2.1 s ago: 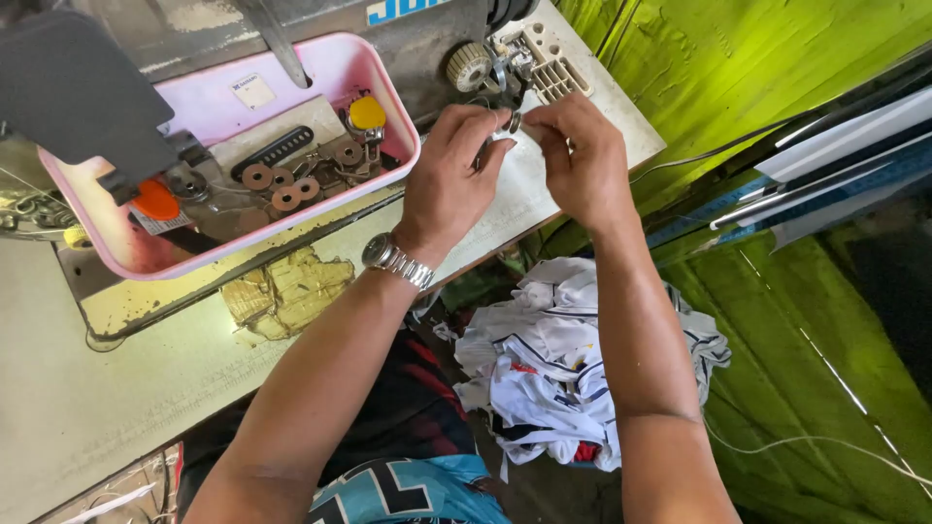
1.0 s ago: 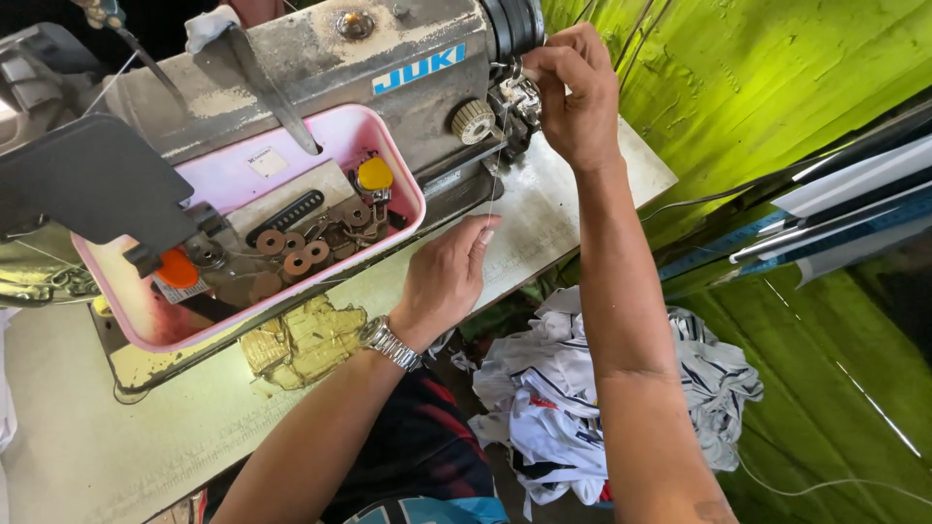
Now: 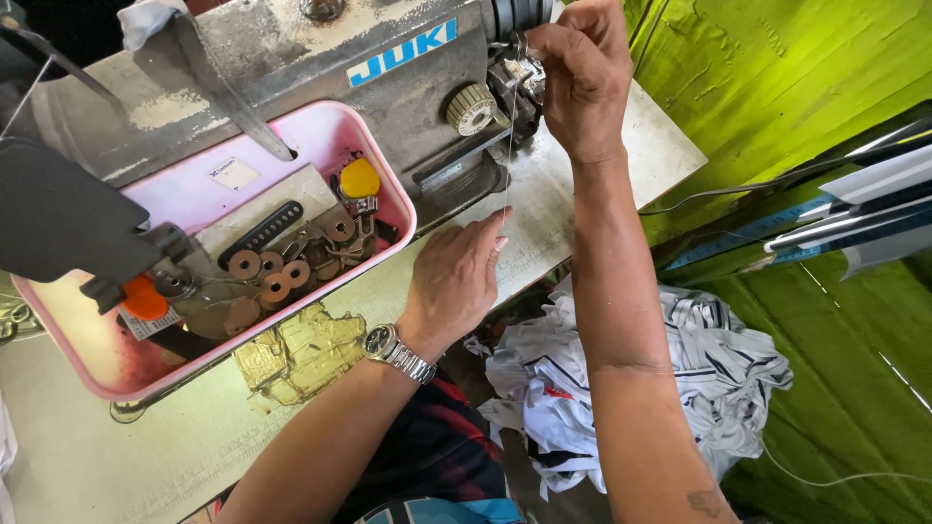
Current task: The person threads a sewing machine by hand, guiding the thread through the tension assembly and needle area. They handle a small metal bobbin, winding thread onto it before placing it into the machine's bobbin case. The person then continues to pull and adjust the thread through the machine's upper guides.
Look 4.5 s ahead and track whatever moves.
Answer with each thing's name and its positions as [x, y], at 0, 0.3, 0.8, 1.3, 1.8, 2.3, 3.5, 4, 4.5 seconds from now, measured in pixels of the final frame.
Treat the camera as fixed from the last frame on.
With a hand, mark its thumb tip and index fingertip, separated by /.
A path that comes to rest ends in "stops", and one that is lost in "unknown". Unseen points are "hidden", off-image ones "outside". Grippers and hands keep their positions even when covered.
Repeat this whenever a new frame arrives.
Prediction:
small metal bobbin: [518, 45] [515, 46] [513, 48] [520, 49] [517, 50] [517, 49] [539, 143] [513, 261] [421, 310]
thin metal rod: [501, 45] [498, 48] [497, 48] [503, 47] [502, 49] [501, 49] hidden [495, 261] [496, 272]
white sewing thread: [510, 150] [511, 149] [510, 151] [512, 151] [513, 150] [515, 139] [487, 170] [459, 296] [400, 286]
left hand: [499, 244]/[509, 213] [500, 248]/[511, 218] [499, 249]/[514, 220] [503, 251]/[515, 228] [503, 250]/[515, 227] [512, 250]/[521, 206] [480, 244]/[471, 205] [476, 360]/[433, 327] [428, 330]/[400, 275]
right hand: [549, 30]/[529, 40] [553, 31]/[527, 39] [549, 33]/[532, 38] [549, 34]/[536, 40] [552, 35]/[531, 42] [546, 36]/[532, 43] [575, 128]/[557, 135] [555, 241]/[532, 251] [467, 285]/[438, 296]

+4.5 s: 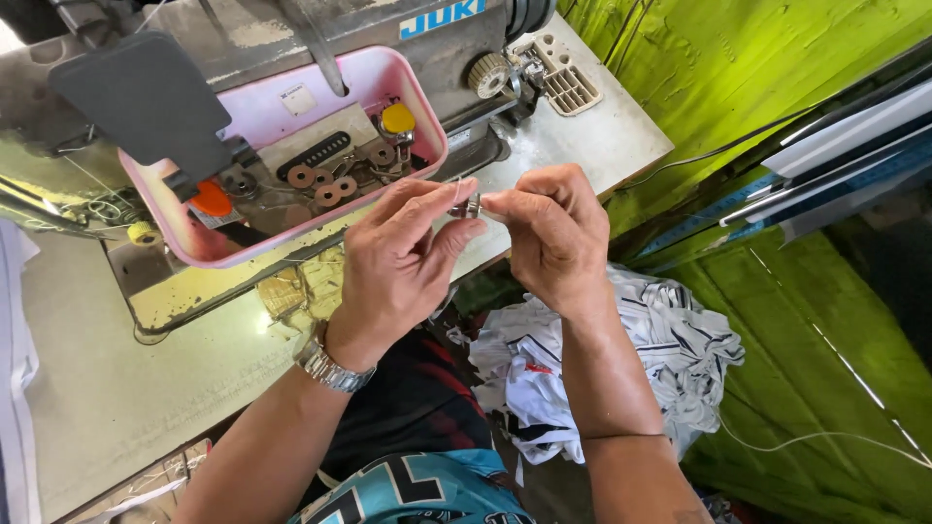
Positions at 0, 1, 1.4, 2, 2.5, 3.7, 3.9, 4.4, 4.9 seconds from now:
small metal bobbin: [472, 205] [441, 229] [429, 227] [476, 259] [464, 242] [460, 229] [461, 225] [501, 222] [525, 150]
thin metal rod: [523, 194] [521, 215] [533, 213] [556, 208] [553, 306] hidden hidden [514, 224] [506, 152]
white sewing thread: [457, 185] [417, 206] [394, 209] [486, 209] [441, 231] [431, 215] [428, 216] [473, 220] [499, 161]
left hand: [477, 221]/[459, 174] [445, 244]/[442, 213] [440, 242]/[432, 208] [492, 277]/[482, 246] [480, 259]/[468, 231] [472, 239]/[463, 206] [471, 239]/[462, 205] [510, 235]/[502, 207] [540, 158]/[522, 145]
right hand: [508, 189]/[488, 193] [461, 225]/[450, 229] [455, 273]/[452, 277] [496, 160]/[498, 167] [492, 224]/[500, 236] [444, 296]/[443, 299] [527, 273]/[498, 269] [524, 225]/[516, 217] [538, 150]/[535, 148]

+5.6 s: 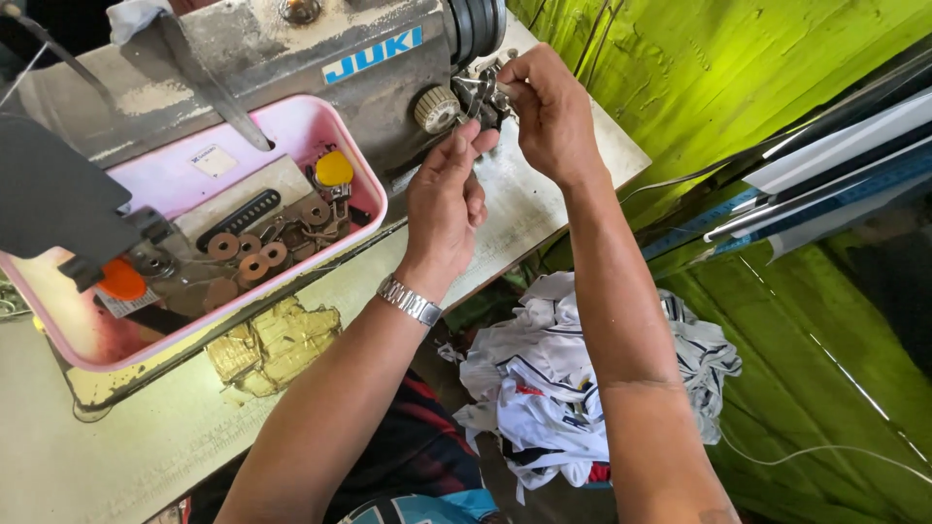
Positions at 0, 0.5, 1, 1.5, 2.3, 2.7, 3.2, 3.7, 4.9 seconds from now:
small metal bobbin: [491, 83] [479, 54] [473, 64] stops
thin metal rod: [475, 82] [463, 51] [458, 63] stops
left hand: [463, 139]/[478, 124] [472, 154]/[494, 148] [476, 174]/[489, 162] [481, 181]/[487, 165] [482, 189]/[482, 151] [477, 198]/[484, 154] stops
right hand: [517, 75]/[509, 92] [494, 50]/[492, 61] [505, 50]/[487, 57] [510, 46]/[489, 52] [508, 50]/[488, 57] [504, 46]/[486, 55] [499, 44]/[488, 54] [505, 46]/[488, 57] [509, 45]/[487, 57]

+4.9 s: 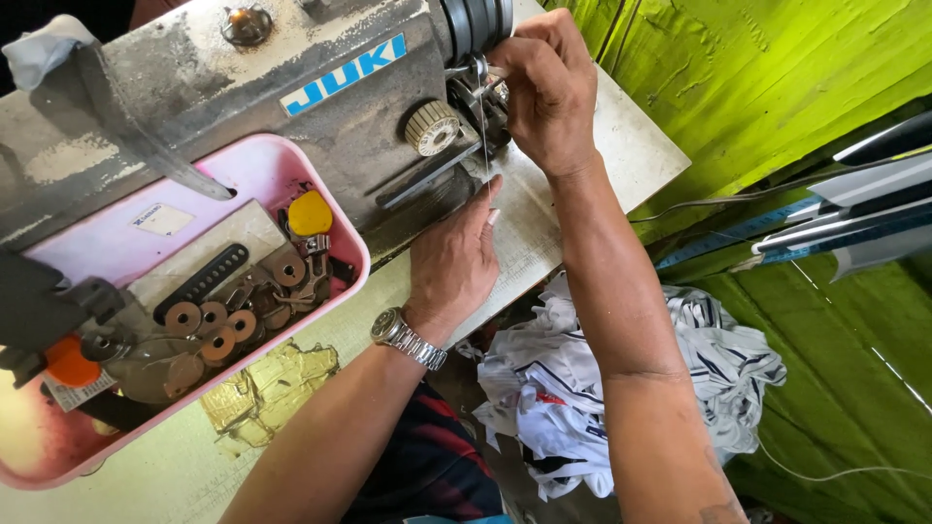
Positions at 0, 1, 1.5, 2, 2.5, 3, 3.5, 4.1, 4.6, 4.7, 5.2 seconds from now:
left hand: [490, 224]/[496, 175] [493, 223]/[495, 175] [493, 220]/[495, 175] [492, 221]/[494, 173] [489, 215]/[500, 198] [489, 216]/[501, 196] [488, 215]/[498, 192] [481, 214]/[495, 194] [483, 215]/[497, 198] stops

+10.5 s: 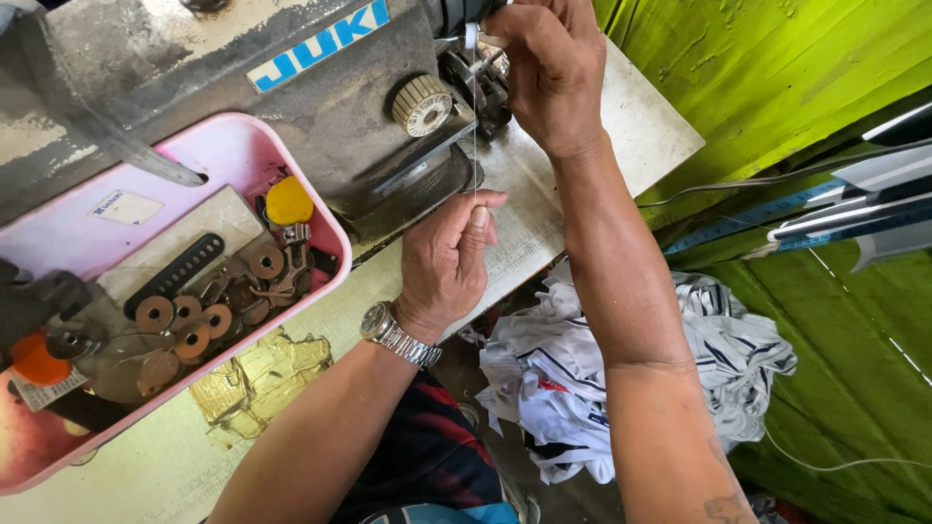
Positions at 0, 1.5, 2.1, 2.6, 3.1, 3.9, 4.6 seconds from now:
right hand: [512, 11]/[491, 32] [526, 17]/[493, 36] [527, 21]/[493, 30] [525, 12]/[491, 34] stops

